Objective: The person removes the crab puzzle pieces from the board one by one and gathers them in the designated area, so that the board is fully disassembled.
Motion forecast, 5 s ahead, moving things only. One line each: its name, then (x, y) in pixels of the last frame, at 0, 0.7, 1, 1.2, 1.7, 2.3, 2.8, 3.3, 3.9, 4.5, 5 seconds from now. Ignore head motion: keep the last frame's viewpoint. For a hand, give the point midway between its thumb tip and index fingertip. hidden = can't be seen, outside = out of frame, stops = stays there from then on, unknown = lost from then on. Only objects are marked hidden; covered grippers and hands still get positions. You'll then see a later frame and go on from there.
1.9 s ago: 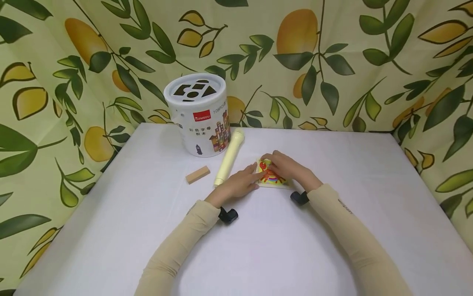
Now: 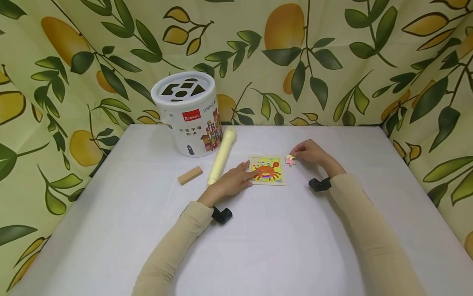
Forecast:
puzzle piece with crab eyes: (266, 163) (266, 163) (266, 163) (266, 163) (265, 162) (265, 160) (268, 158) (306, 158) hidden hidden (304, 161)
right hand: (296, 154) (281, 155) (264, 161) (262, 163) (266, 157) (270, 156) (274, 152) (311, 153) unknown

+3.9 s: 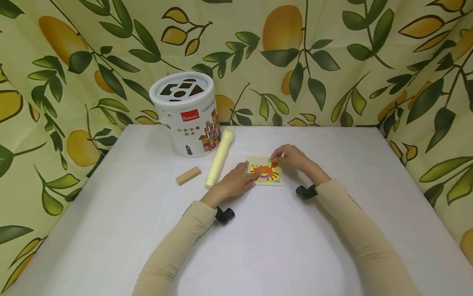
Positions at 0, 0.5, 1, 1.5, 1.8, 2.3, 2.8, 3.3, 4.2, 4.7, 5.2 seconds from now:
puzzle piece with red crab claw: (274, 164) (274, 164) (274, 164) (273, 162) (285, 155) (318, 161) stops

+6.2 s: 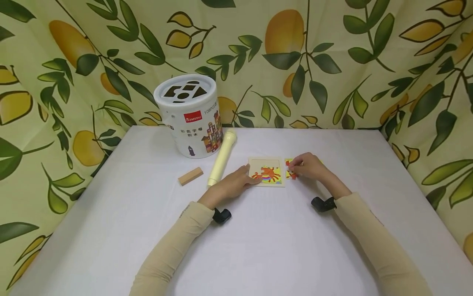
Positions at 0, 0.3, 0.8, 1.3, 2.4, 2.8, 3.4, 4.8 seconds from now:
puzzle piece with orange crab body: (267, 171) (267, 171) (266, 170) (268, 169) (305, 174) stops
right hand: (292, 169) (269, 169) (265, 172) (270, 164) (311, 169) (300, 168) (277, 173) (284, 165)

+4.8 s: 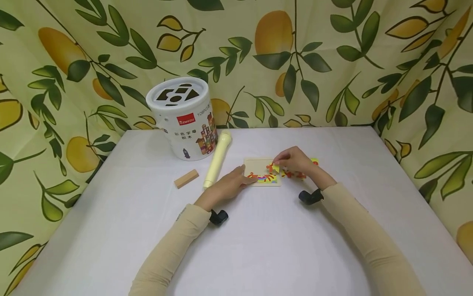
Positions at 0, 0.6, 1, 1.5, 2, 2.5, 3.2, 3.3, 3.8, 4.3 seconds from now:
puzzle piece with crab side and legs: (273, 169) (315, 171) stops
corner puzzle piece with crab legs: (253, 177) (253, 177) (253, 177) (253, 177) (253, 177) (251, 178) (252, 177) (252, 177) (273, 175) (287, 189)
right hand: (278, 164) (319, 166) (321, 170) (290, 167) (257, 172) (255, 177) (255, 174) (255, 173) (278, 170) (293, 185)

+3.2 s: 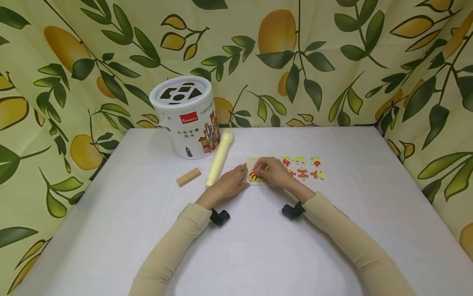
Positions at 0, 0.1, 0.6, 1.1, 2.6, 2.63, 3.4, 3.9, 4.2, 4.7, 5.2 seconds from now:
corner puzzle piece with crab legs: (253, 176) (253, 176) (274, 174) (289, 189) stops
puzzle piece with purple label: (264, 177) (264, 177) (264, 177) (264, 177) (262, 177) (262, 177) (263, 176) (271, 174) (295, 181) (306, 188) (306, 189)
right hand: (257, 173) (257, 172) (279, 169) (295, 184) (263, 179) (263, 179) (266, 175) (279, 171) (302, 177) (314, 186) (299, 177)

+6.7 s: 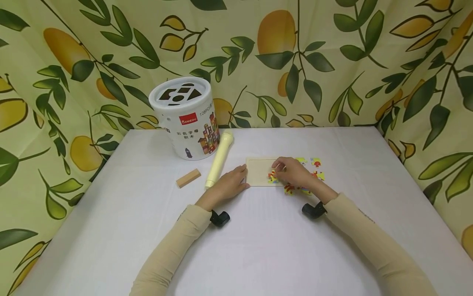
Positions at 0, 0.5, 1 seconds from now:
corner puzzle piece with crab legs: (273, 176) (274, 174) (316, 183)
right hand: (276, 174) (278, 169) (317, 176)

